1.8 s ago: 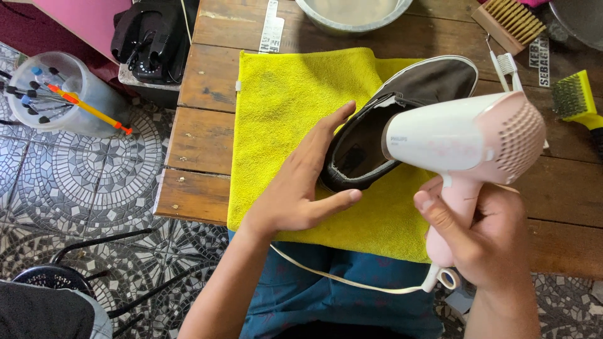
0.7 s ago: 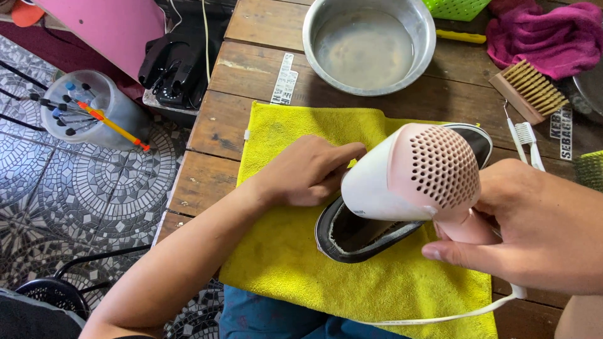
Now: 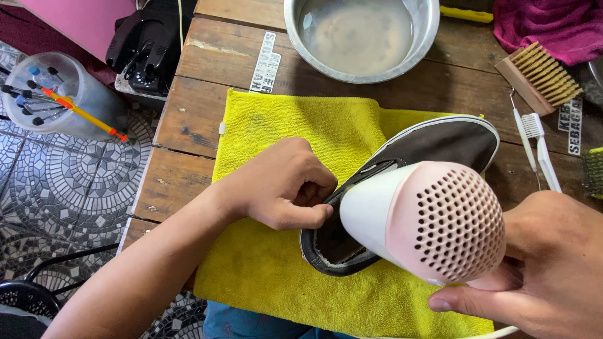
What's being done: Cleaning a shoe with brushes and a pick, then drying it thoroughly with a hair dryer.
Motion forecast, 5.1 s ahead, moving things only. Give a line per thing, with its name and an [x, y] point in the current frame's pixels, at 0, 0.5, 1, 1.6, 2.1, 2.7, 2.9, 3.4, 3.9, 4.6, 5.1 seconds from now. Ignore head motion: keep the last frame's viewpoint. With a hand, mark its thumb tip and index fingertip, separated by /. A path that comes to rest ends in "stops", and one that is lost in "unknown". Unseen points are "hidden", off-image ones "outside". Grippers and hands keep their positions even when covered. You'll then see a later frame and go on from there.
white and pink hair dryer: [426, 221] [411, 234] [405, 238] [402, 236] [401, 230] [395, 245] [395, 237] [398, 242] [390, 238] [385, 227] [483, 275]
black slip-on shoe: [400, 169] [405, 178] [405, 178] [405, 178] [405, 178] [405, 178] [405, 178] [405, 178] [405, 178] [405, 178] [400, 202]
left hand: [322, 213]/[298, 202] [335, 155]/[305, 169] [339, 150]/[329, 174] [341, 156]/[328, 177] [345, 163]/[329, 174] [340, 167]/[325, 177] [341, 167]/[325, 177] [344, 164]/[326, 177] [345, 168]/[328, 179] [342, 164]/[369, 151] [360, 187]/[389, 151]
right hand: [437, 302]/[515, 280] [426, 314]/[510, 281] [423, 324]/[506, 279] [417, 310]/[489, 278] [413, 319]/[487, 272] [411, 333]/[490, 283] [408, 327]/[491, 283] [410, 333]/[494, 281] [402, 317]/[482, 279] [396, 319]/[463, 294] [433, 336]/outside

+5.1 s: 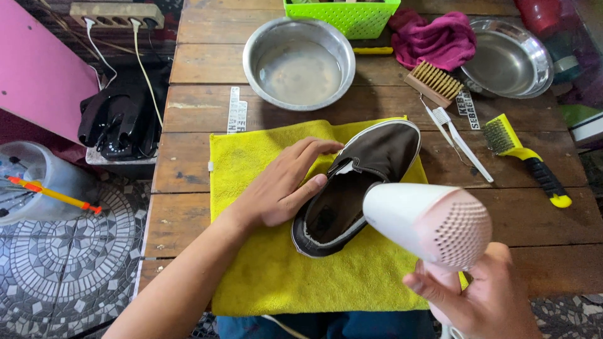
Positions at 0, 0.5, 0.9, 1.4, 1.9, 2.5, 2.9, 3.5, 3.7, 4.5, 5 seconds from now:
white and pink hair dryer: [432, 224] [495, 201] [504, 188] [546, 227] [462, 253] [429, 274] [442, 276] [448, 258] [450, 255] [404, 264] [418, 274]
black slip-on shoe: [358, 184] [356, 190] [363, 199] [386, 200] [358, 225] [349, 205] [350, 201] [348, 203] [348, 202] [315, 196] [323, 194]
left hand: [327, 176]/[341, 151] [335, 194]/[347, 161] [361, 151]/[371, 154] [367, 157]/[375, 142] [342, 188]/[348, 172] [350, 199]/[358, 157] [346, 184]/[350, 156] [328, 250]/[348, 157] [335, 250]/[336, 165] [337, 224]/[272, 183] [338, 228]/[283, 173]
right hand: [411, 279]/[430, 286] [459, 251]/[476, 277] [457, 234]/[463, 243] [527, 311]/[528, 312] [436, 309]/[449, 294] [394, 302]/[408, 275] [410, 309]/[424, 324] [406, 295]/[428, 272] [412, 289]/[435, 262] [403, 322]/[447, 281] [407, 320]/[434, 265]

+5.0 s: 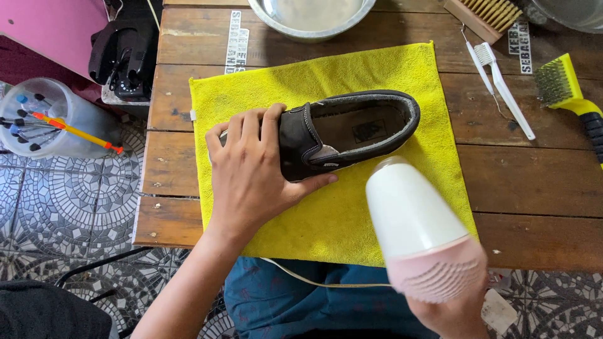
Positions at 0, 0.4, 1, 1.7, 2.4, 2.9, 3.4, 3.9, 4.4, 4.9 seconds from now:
white and pink hair dryer: [424, 234] [491, 208] [458, 204] [512, 155] [523, 129] [549, 117] [520, 112] [530, 116] [535, 128] [515, 125]
black slip-on shoe: [322, 137] [318, 139] [318, 139] [318, 139] [322, 124] [319, 119] [318, 123] [319, 126] stops
left hand: [339, 178]/[281, 111] [304, 194]/[256, 109] [268, 206]/[209, 130] [307, 127]/[326, 106] [322, 99]/[323, 108] [320, 100]/[327, 87] [313, 164]/[332, 108] [320, 171]/[332, 104] [326, 165]/[333, 105] [331, 165]/[338, 106]
right hand: [404, 277]/[443, 225] [430, 234]/[481, 201] [411, 231]/[453, 199] [475, 203]/[482, 220] [489, 184]/[493, 211] [522, 187]/[536, 205] [487, 169]/[485, 186] [506, 184]/[497, 197] [508, 197]/[495, 210] [469, 180]/[474, 204]

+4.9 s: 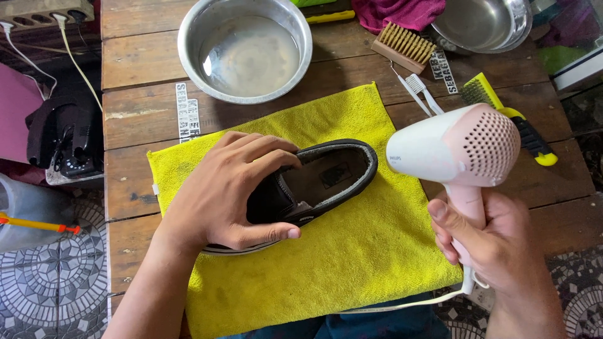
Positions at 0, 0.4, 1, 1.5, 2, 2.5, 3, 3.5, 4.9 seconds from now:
white and pink hair dryer: [456, 151] [463, 146] [415, 174] [360, 172] [339, 187] [343, 183] [337, 183] [362, 184] [423, 90]
black slip-on shoe: [287, 195] [287, 196] [282, 198] [282, 198] [279, 195] [281, 196] [280, 195] [286, 194] [285, 180]
left hand: [304, 237]/[298, 171] [302, 236]/[305, 166] [275, 223]/[305, 163] [282, 226]/[304, 161] [287, 227]/[301, 129] [296, 251]/[305, 153] [295, 242]/[306, 155] [295, 241]/[305, 152] [294, 214]/[281, 140]
right hand: [432, 207]/[442, 227] [436, 202]/[450, 227] [404, 234]/[422, 251] [354, 225]/[379, 234] [337, 235]/[361, 241] [336, 235]/[360, 253] [327, 235]/[350, 253] [352, 240]/[369, 264] [440, 142]/[455, 156]

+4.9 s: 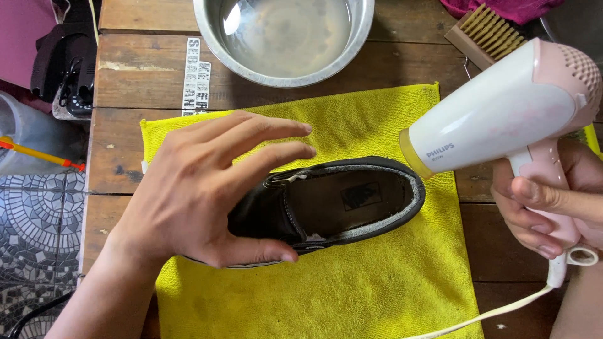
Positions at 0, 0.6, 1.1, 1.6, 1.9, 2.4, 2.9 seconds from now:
white and pink hair dryer: [509, 111] [524, 105] [505, 192] [487, 229] [456, 253] [379, 290] [386, 282]
black slip-on shoe: [301, 212] [300, 200] [289, 174] [285, 163] [292, 179] [283, 200] [293, 193]
left hand: [305, 262]/[307, 154] [324, 224]/[306, 254] [306, 215]/[280, 209] [319, 181]/[288, 201] [332, 210]/[304, 200] [282, 183]/[298, 190] [280, 193]/[300, 192]
right hand: [513, 188]/[524, 207] [530, 175]/[547, 216] [478, 262]/[484, 258] [558, 243]/[549, 246] [407, 239]/[410, 246] [430, 314]/[442, 311] [437, 304]/[439, 299]

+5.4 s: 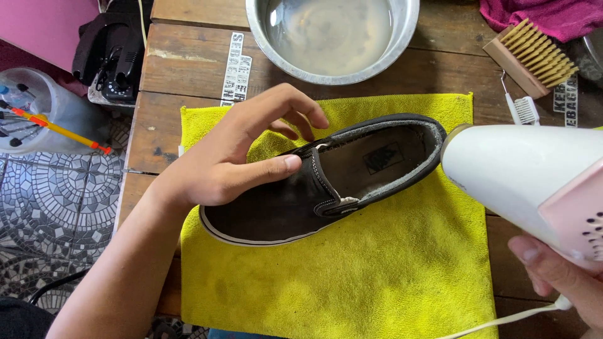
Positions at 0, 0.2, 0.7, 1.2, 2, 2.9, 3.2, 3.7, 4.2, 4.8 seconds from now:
white and pink hair dryer: [537, 188] [519, 213] [561, 135] [550, 133] [560, 118] [561, 123] [564, 124] [561, 147] [402, 194] [373, 195]
left hand: [302, 158]/[322, 129] [285, 173]/[330, 129] [294, 132]/[318, 135] [296, 123]/[314, 145] [300, 129]/[315, 146] [301, 133]/[316, 145] [303, 133]/[315, 147] stops
right hand: [516, 249]/[559, 303] [508, 274]/[508, 239] [548, 212]/[537, 171] [541, 213]/[541, 230] [553, 193]/[544, 214] [591, 190]/[552, 220] [600, 203]/[556, 225] outside/[558, 255] [421, 263]/[417, 236] [400, 274]/[404, 252]

